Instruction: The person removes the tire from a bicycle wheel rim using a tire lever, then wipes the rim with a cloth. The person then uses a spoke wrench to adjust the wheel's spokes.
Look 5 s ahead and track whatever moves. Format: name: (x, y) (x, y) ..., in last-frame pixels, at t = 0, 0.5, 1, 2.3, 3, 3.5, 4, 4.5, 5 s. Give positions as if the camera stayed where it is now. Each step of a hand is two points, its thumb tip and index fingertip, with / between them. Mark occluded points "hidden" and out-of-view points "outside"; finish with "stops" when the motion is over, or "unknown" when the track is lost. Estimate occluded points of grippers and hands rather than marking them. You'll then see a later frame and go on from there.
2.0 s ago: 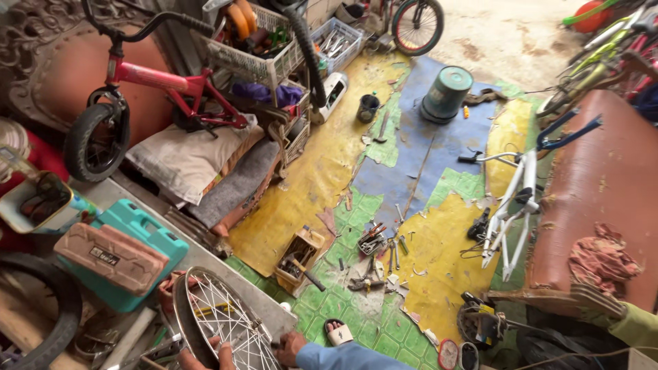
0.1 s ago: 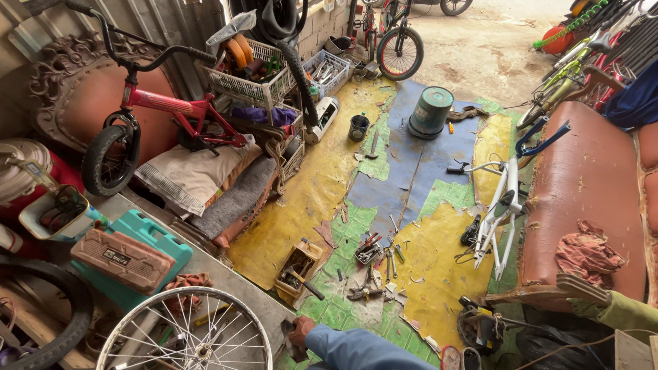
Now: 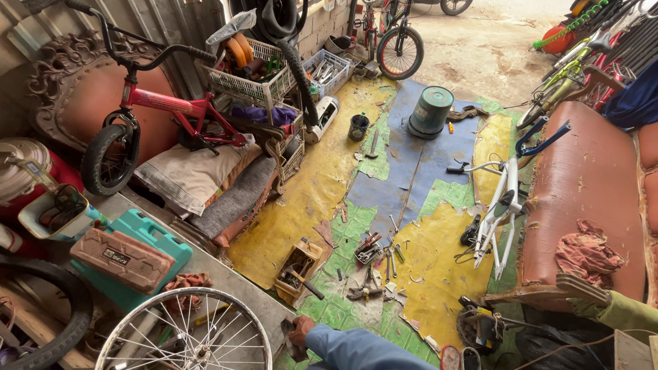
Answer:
spoked silver bicycle wheel rim: (189, 347) outside outside (179, 369) hidden hidden hidden hidden hidden
small dark scrap of sandpaper: (293, 339) (284, 326) (276, 320) (274, 313) (274, 313) (274, 313) hidden hidden hidden
left hand: (151, 329)/(123, 338) outside outside (269, 328)/(251, 302) (346, 233)/(369, 236) (357, 231)/(358, 237) (415, 169)/(407, 168) (626, 69)/(627, 72) (592, 44)/(599, 43)
right hand: (282, 328)/(285, 326) (271, 319)/(275, 311) (268, 315)/(272, 294) (250, 316)/(232, 320) (383, 258)/(384, 249) (436, 283)/(435, 291) (445, 228)/(443, 228) (484, 166)/(482, 166) (491, 140)/(488, 140)

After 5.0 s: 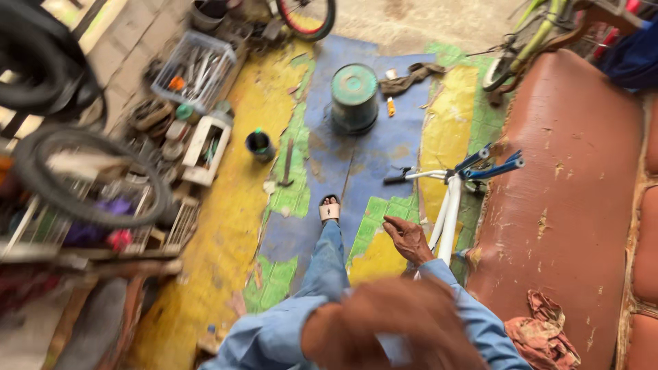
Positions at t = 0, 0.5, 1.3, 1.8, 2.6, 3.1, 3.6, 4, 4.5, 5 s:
left hand: (410, 343)/(427, 343) (291, 190)/(283, 186) (369, 50)/(364, 54) (380, 3)/(375, 10) outside outside outside outside outside outside
right hand: (386, 226)/(387, 218) (385, 148)/(387, 143) (427, 33)/(425, 32) outside outside outside outside outside outside outside

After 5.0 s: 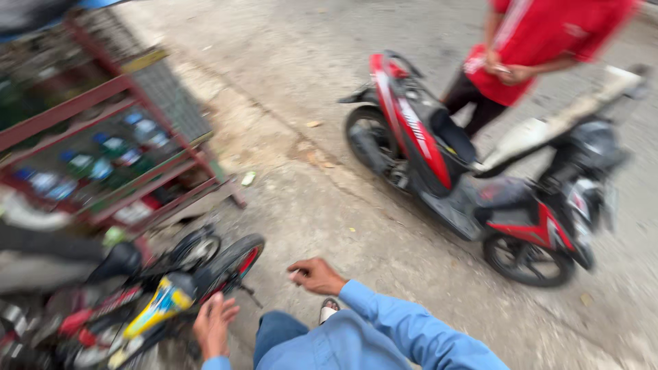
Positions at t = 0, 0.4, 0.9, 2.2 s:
left hand: (219, 296)/(221, 295) (214, 298)/(216, 295) (166, 277)/(168, 275) outside
right hand: (291, 276)/(288, 270) (268, 240)/(265, 231) (192, 190)/(191, 167) (3, 114)/(39, 104)

